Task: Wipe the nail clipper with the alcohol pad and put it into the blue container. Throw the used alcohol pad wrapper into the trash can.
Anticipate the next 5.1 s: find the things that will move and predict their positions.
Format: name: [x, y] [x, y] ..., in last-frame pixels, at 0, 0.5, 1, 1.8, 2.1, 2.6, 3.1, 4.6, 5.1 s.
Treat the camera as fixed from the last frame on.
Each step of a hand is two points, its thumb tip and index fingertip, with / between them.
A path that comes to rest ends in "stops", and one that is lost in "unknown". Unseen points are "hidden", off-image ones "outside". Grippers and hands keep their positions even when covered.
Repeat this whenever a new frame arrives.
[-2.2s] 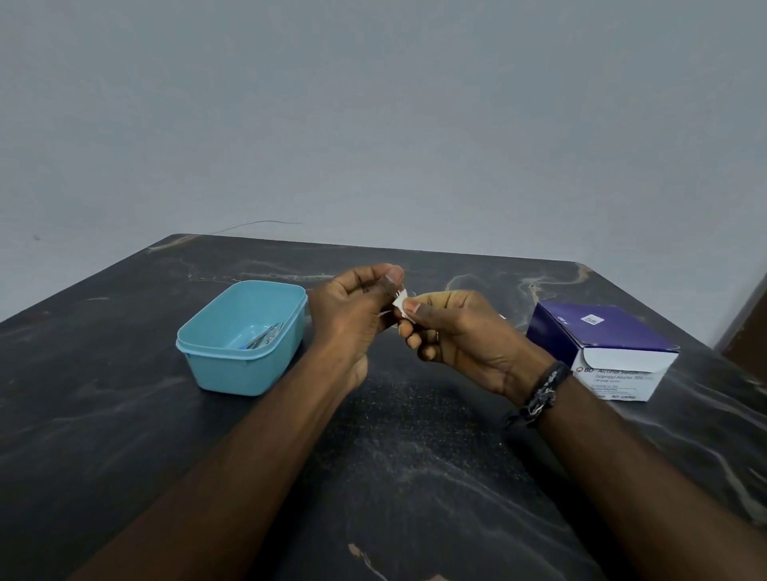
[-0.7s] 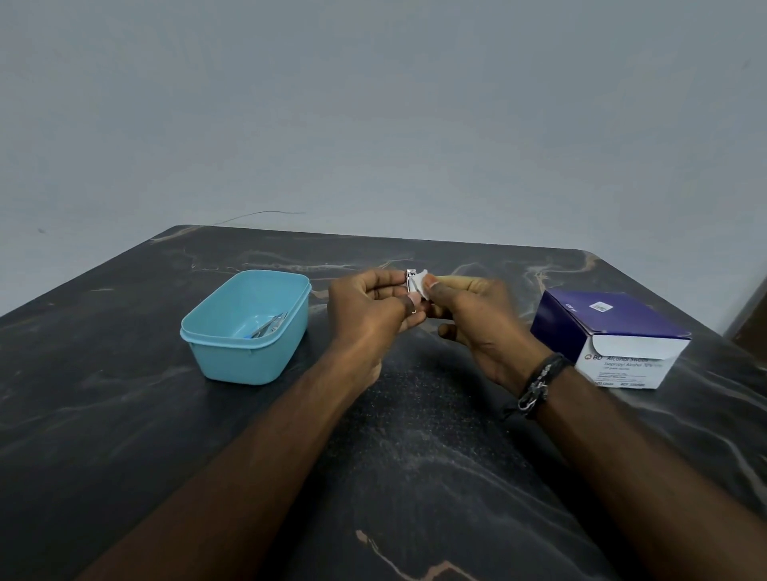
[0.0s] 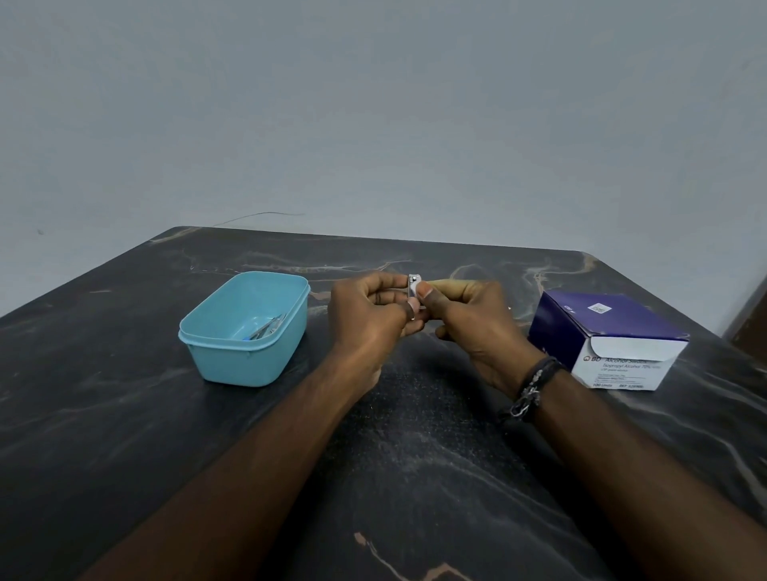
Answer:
metal nail clipper: [413, 289] [415, 295] [418, 289] [272, 245] [270, 321] [268, 328] stops
small white alcohol pad: [418, 286] [421, 282] [431, 276] [433, 271] [439, 270] [475, 249] [522, 234] [428, 284] [429, 284]
printed alcohol pad wrapper: hidden hidden hidden hidden hidden hidden [487, 309] [425, 270] [427, 280]
left hand: [417, 303]/[412, 283] [419, 309]/[412, 285] [417, 298]/[419, 278] [283, 248]/[289, 233] [269, 329]/[275, 311] [312, 259]/[314, 243] [467, 294]/[461, 300] [407, 276]/[408, 260] [421, 276]/[422, 275]
right hand: [418, 284]/[408, 290] [420, 278]/[412, 299] [431, 271]/[424, 289] [434, 264]/[426, 287] [442, 263]/[430, 284] [476, 247]/[479, 252] [528, 247]/[527, 231] [425, 290]/[416, 303] [435, 275]/[427, 308]

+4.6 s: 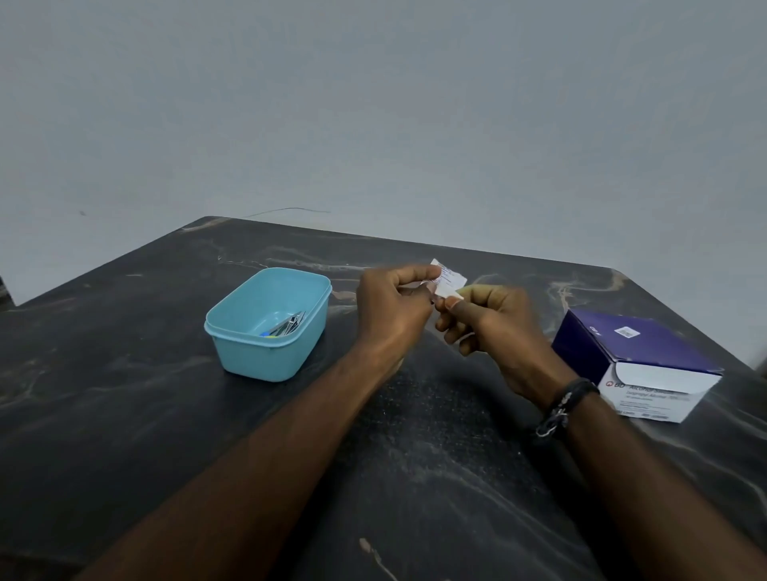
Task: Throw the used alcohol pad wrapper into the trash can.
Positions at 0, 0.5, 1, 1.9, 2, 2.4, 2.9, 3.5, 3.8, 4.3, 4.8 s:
printed alcohol pad wrapper: [447, 279] [448, 290] [447, 293] [449, 300] [450, 300] [456, 302] [452, 305] [450, 310] [458, 312] [444, 307] [440, 302]
left hand: [429, 284]/[431, 267] [443, 285]/[444, 284] [444, 296]/[441, 295] [447, 296]/[438, 278] [443, 297]/[439, 277] [442, 296]/[441, 287] [442, 298]/[439, 288] [447, 294]/[440, 292] [457, 298]/[453, 312] [438, 304]/[441, 299] [432, 304]/[431, 297]
right hand: [446, 299]/[436, 312] [457, 285]/[447, 318] [458, 283]/[457, 296] [454, 285]/[467, 277] [448, 301]/[456, 292] [462, 310]/[464, 300] [465, 298]/[453, 302] [453, 314]/[454, 304] [459, 314]/[459, 307] [445, 312]/[452, 297] [447, 310]/[450, 303]

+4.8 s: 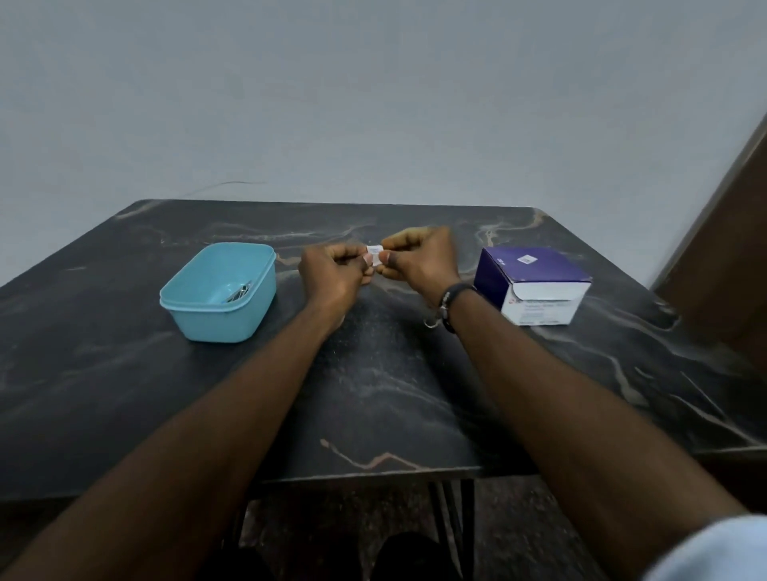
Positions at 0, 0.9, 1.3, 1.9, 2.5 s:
printed alcohol pad wrapper: [374, 255] [651, 305] outside outside outside
left hand: [368, 258]/[367, 252] [623, 306]/[625, 299] outside outside outside
right hand: [381, 261]/[383, 254] [667, 321]/[675, 312] outside outside outside

